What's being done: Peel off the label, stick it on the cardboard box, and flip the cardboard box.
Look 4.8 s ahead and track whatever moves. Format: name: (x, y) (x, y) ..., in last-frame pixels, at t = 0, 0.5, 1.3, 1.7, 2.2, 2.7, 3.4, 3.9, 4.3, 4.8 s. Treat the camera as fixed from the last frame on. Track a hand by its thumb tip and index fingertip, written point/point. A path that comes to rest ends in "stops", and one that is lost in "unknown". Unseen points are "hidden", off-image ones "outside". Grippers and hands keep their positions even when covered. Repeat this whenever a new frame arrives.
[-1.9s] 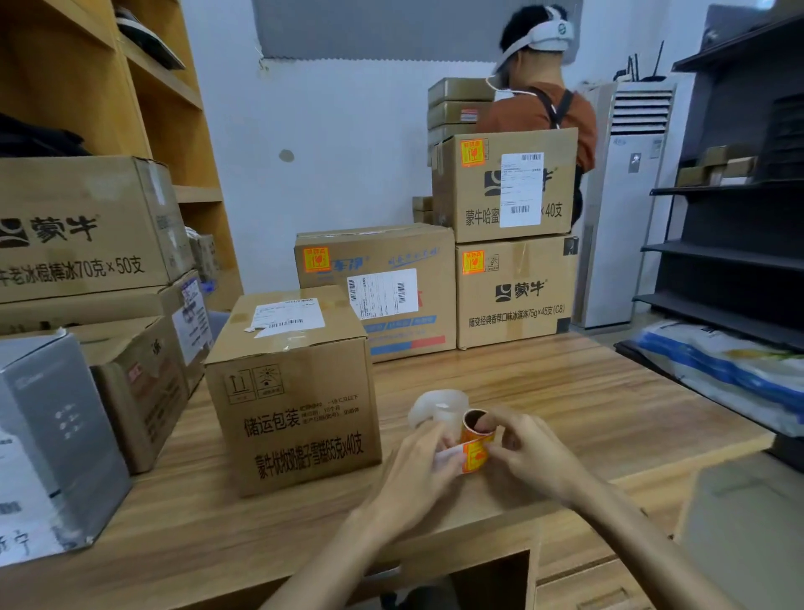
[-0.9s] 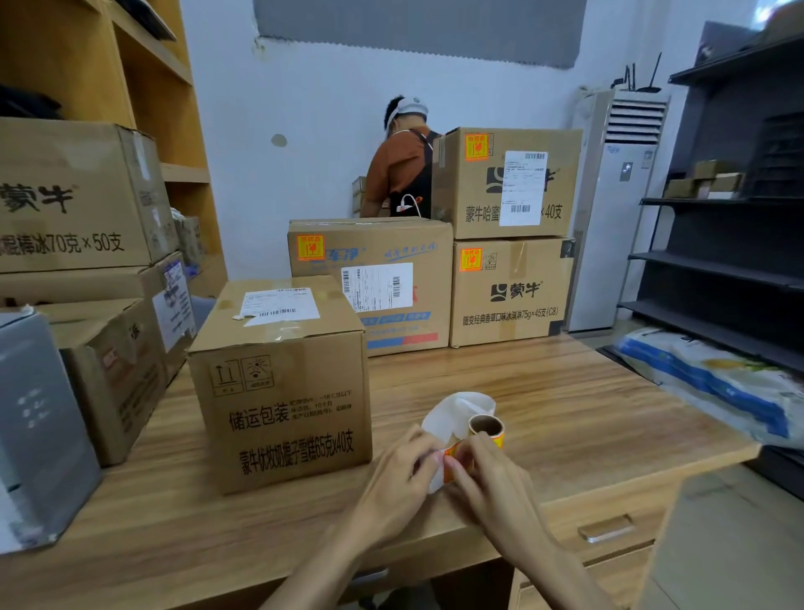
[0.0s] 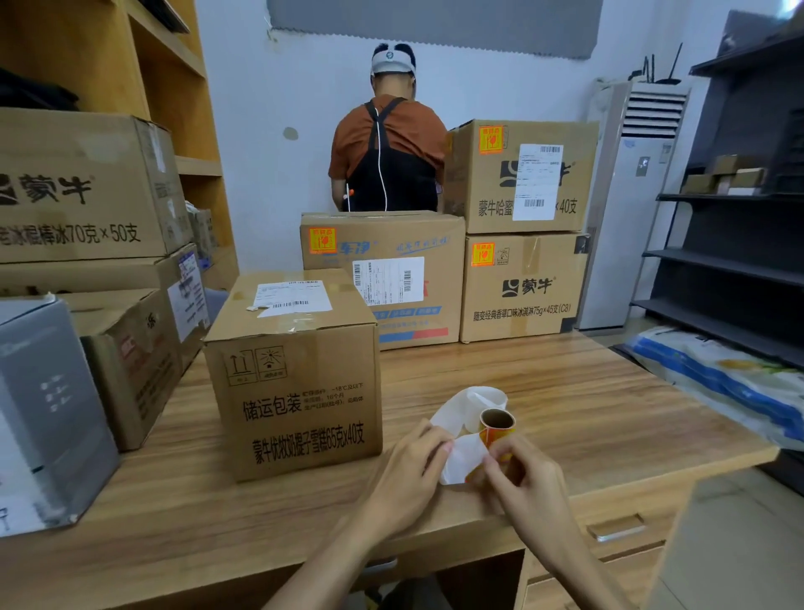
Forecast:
orange fragile sticker: (479, 470) (518, 468) (430, 401) (361, 363) (273, 389) (246, 371) stops
orange fragile sticker: hidden (505, 435) (504, 447) stops
left hand: (450, 441)/(455, 452) (448, 439)/(453, 450) (423, 378)/(420, 391) (349, 361)/(352, 361) (255, 389)/(258, 391) (230, 367)/(229, 372) (235, 362)/(226, 371) (236, 361)/(202, 378) (235, 351)/(228, 317) (227, 348)/(226, 326)
right hand: (485, 460)/(493, 473) (540, 473)/(546, 480) (442, 409)/(455, 427) (378, 396)/(386, 397) (300, 380)/(305, 389) (267, 366)/(273, 371) (271, 362)/(278, 365) (274, 361)/(282, 361) (260, 350)/(290, 329) (269, 347)/(297, 333)

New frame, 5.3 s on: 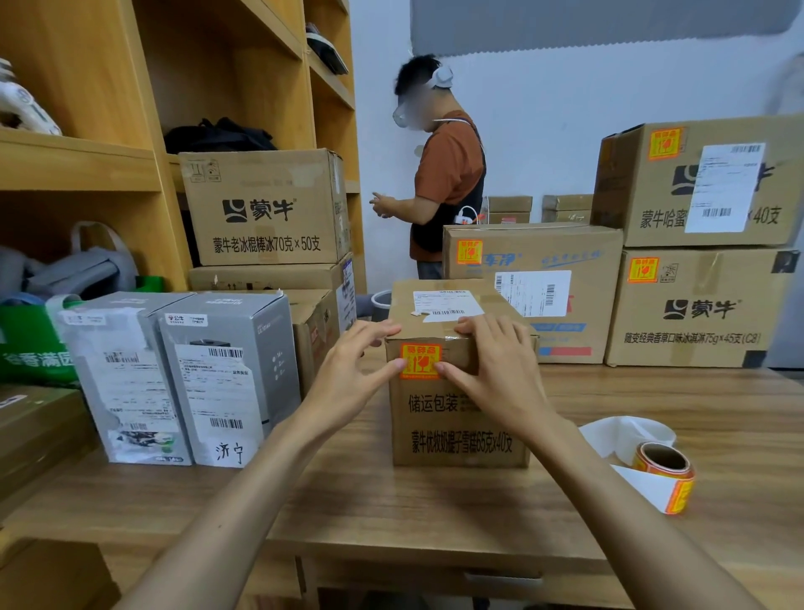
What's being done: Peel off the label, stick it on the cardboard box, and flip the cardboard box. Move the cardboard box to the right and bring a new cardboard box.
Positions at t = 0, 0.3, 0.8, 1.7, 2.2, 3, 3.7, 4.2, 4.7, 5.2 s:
brown cardboard box printed 65g x 40: (459, 375) (459, 375) (452, 375) (453, 391) (445, 385) (502, 223) (537, 169) (527, 188) stops
left hand: (404, 362)/(402, 324) (407, 374)/(402, 323) (392, 369)/(391, 320) (408, 390)/(379, 331) (400, 415)/(345, 356) (442, 244)/(402, 192) (494, 169)/(473, 139) (487, 188)/(461, 164) (443, 165)/(428, 148) (243, 182)/(223, 167)
right hand: (435, 365)/(461, 335) (437, 374)/(461, 334) (475, 357)/(483, 326) (528, 335)/(529, 332) (517, 392)/(526, 363) (587, 226)/(619, 207) (598, 161)/(627, 150) (581, 180)/(607, 175) (551, 183)/(561, 189) (373, 196)/(391, 201)

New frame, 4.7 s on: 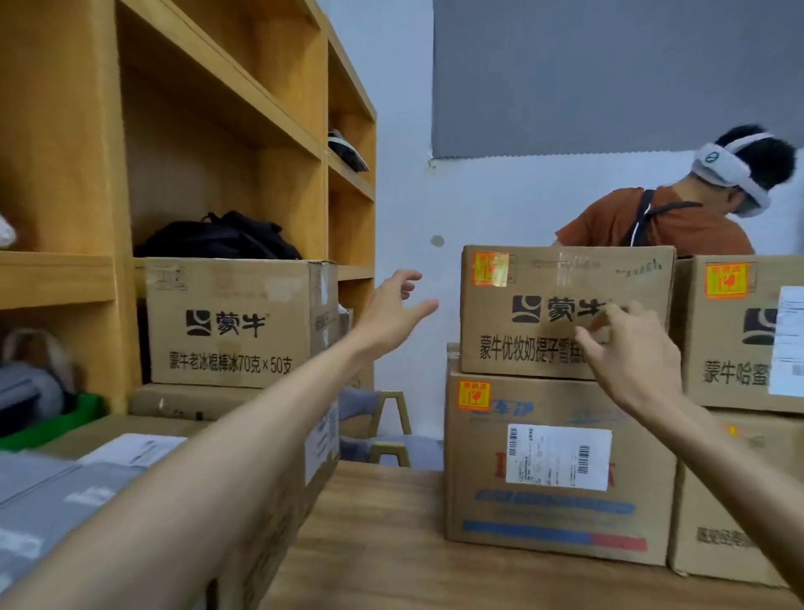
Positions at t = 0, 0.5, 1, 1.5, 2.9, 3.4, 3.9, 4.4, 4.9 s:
brown cardboard box printed 70g x 50: (236, 322) (236, 322) (243, 326) (254, 323) outside outside outside stops
left hand: (438, 296)/(421, 271) (177, 311)/(162, 289) (163, 334)/(138, 310) (175, 328)/(147, 295) outside/(277, 530) outside/(279, 561) outside outside outside
right hand: (580, 328)/(594, 335) (339, 338)/(366, 340) (286, 336)/(319, 323) (294, 329)/(318, 317) outside/(604, 608) outside outside outside outside

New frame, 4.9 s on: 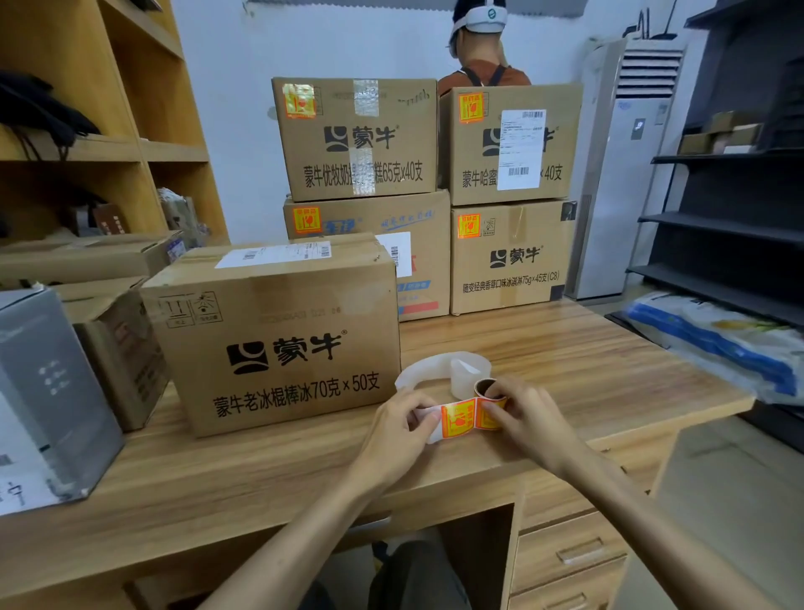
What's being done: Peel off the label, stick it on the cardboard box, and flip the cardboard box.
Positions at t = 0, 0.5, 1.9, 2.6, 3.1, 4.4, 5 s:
roll of orange labels with white backing strip: (489, 402) (487, 397) (467, 396) (454, 404) stops
orange fragile sticker: (460, 418) (459, 424) (505, 414) (423, 356) (344, 338) (178, 340) (194, 333)
orange fragile sticker: (487, 414) hidden (485, 391) (485, 407) (485, 419) stops
left hand: (438, 412)/(444, 415) (445, 416)/(454, 419) (431, 404)/(441, 408) (417, 333)/(420, 347) (331, 321)/(341, 329) (160, 335)/(163, 339) (179, 325)/(180, 332)
right hand: (483, 404)/(485, 404) (448, 430)/(467, 429) (527, 422)/(525, 428) (440, 365)/(449, 369) (378, 365)/(368, 353) (205, 328)/(207, 327) (213, 319)/(219, 326)

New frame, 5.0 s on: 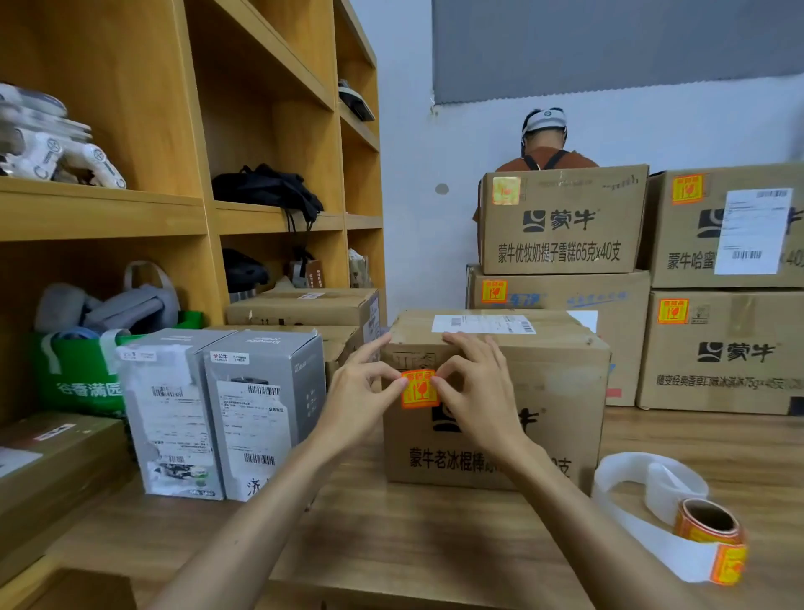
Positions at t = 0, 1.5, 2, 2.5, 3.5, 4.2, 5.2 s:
brown cardboard box printed 70g x 50: (495, 402) (495, 402) (495, 402) (495, 402) (495, 402) (524, 417) (495, 428)
orange fragile sticker: (420, 389) (425, 381) (424, 381) (425, 381) (428, 386) (462, 398) hidden
left hand: (408, 380)/(409, 386) (414, 379)/(397, 334) (418, 360)/(412, 333) (414, 367)/(410, 328) (428, 397)/(406, 329) (403, 366)/(419, 311) (442, 412)/(442, 350)
right hand: (432, 378)/(436, 385) (441, 369)/(465, 342) (443, 363)/(463, 339) (440, 373)/(465, 339) (439, 389)/(463, 337) (420, 394)/(466, 368) (569, 403)/(554, 354)

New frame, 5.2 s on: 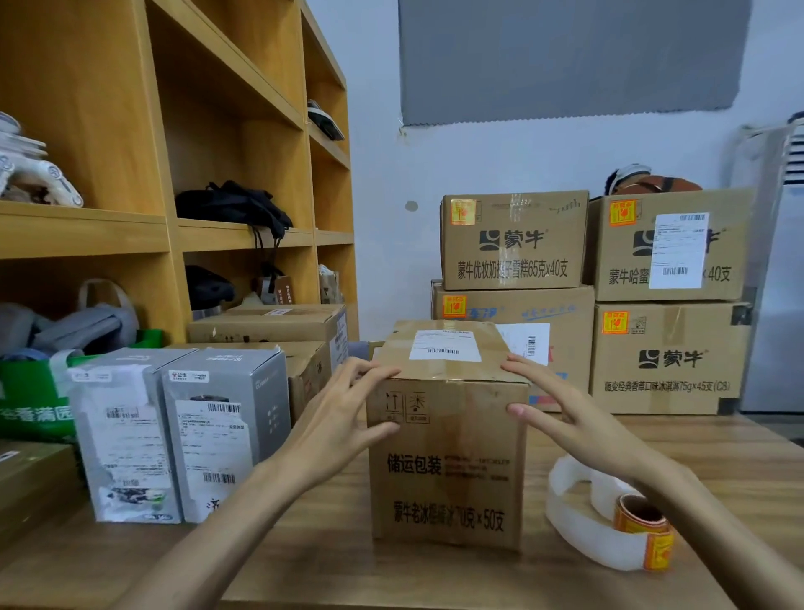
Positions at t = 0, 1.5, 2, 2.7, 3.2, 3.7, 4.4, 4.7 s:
orange fragile sticker: (657, 551) (655, 553) (618, 537) (611, 538) (607, 537) (607, 533) (610, 530) (631, 535)
left hand: (399, 423)/(398, 363) (651, 548)/(646, 519) (585, 512)/(593, 521) (596, 513)/(599, 526) (594, 514)/(608, 524) (597, 514)/(603, 528) (593, 513)/(594, 522) (587, 511)/(587, 520)
right hand: (513, 409)/(500, 364) (652, 538)/(646, 526) (645, 530)/(650, 530) (618, 526)/(636, 526) (603, 527)/(618, 532) (605, 534)/(617, 535) (617, 535)/(625, 541) (650, 537)/(656, 544)

